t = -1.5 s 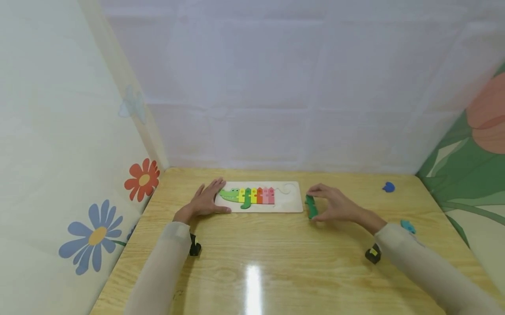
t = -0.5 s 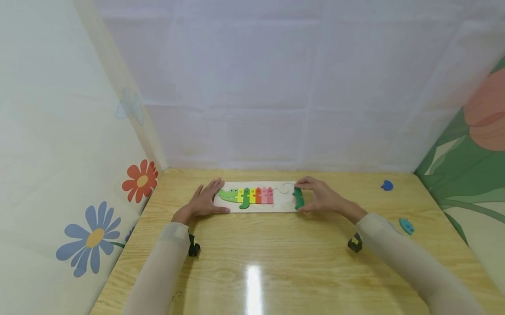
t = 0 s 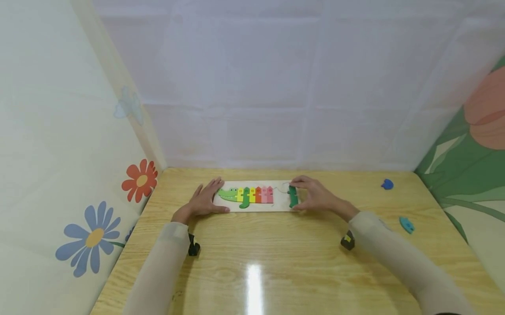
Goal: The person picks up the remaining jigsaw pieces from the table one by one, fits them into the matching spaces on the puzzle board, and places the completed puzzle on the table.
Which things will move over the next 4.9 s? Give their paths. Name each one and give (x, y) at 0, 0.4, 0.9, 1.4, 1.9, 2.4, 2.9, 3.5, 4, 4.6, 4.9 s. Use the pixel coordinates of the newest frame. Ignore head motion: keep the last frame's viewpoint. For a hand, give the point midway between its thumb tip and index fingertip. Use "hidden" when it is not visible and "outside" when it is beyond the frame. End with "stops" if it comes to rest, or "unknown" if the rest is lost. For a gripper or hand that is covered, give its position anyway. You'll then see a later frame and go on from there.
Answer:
dark green leg puzzle piece: (294, 196) (289, 194) (286, 193) (282, 194) (279, 195) (277, 196) stops
right hand: (282, 197) (279, 195) (275, 193) (271, 194) (267, 195) (265, 196) stops

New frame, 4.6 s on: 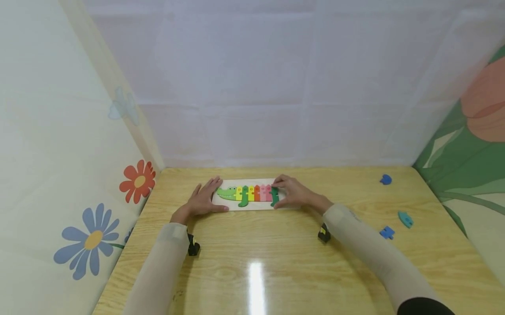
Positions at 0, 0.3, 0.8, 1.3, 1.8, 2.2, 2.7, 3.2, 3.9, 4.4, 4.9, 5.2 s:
right hand: (264, 197) (264, 197) (264, 196) (266, 195) (272, 194) (280, 196) (293, 198) (303, 202) (321, 205) (335, 208) (346, 212) (353, 217)

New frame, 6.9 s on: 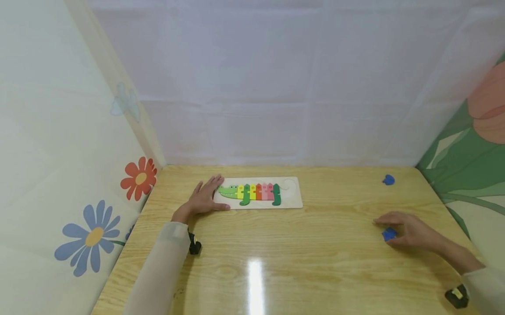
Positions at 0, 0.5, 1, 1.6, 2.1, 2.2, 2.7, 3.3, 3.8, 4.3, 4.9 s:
blue notched puzzle piece: (389, 234) (385, 232) (377, 227) (372, 226) (369, 227) (368, 226) (365, 228) (363, 226) (360, 224) (358, 222) (354, 220)
right hand: (372, 233) (369, 230) (362, 225) (360, 226) (357, 227) (356, 228) (355, 229) (353, 228) (350, 227) (348, 225) (344, 223)

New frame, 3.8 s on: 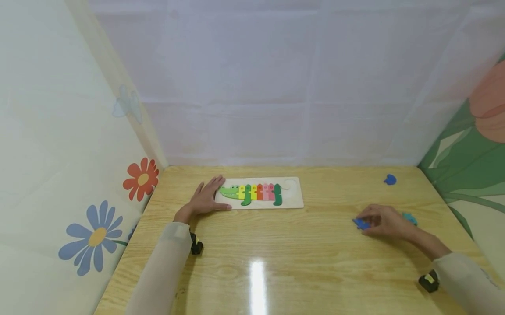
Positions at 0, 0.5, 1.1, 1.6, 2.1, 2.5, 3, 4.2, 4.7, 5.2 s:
blue notched puzzle piece: (361, 224) (359, 222) (355, 220) (350, 217) (344, 213) (339, 209) (332, 202) (314, 194) (308, 192) (301, 190)
right hand: (351, 226) (349, 224) (345, 223) (340, 220) (334, 217) (329, 212) (322, 205) (304, 198) (298, 195) (291, 193)

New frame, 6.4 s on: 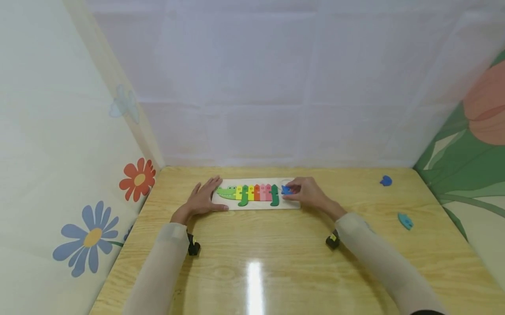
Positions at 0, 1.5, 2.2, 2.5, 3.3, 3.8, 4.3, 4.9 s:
right hand: (276, 193) (271, 194) (271, 195) (271, 195) (271, 195) (274, 194) (283, 194) (293, 195)

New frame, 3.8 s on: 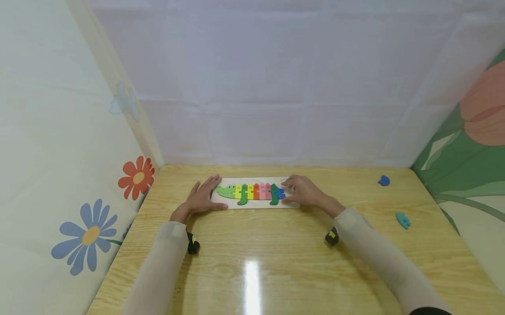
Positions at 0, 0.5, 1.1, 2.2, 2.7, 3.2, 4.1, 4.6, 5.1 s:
right hand: (273, 194) (282, 193) (292, 194) (317, 196) (327, 198) (339, 200) (362, 206) (372, 211) (382, 215)

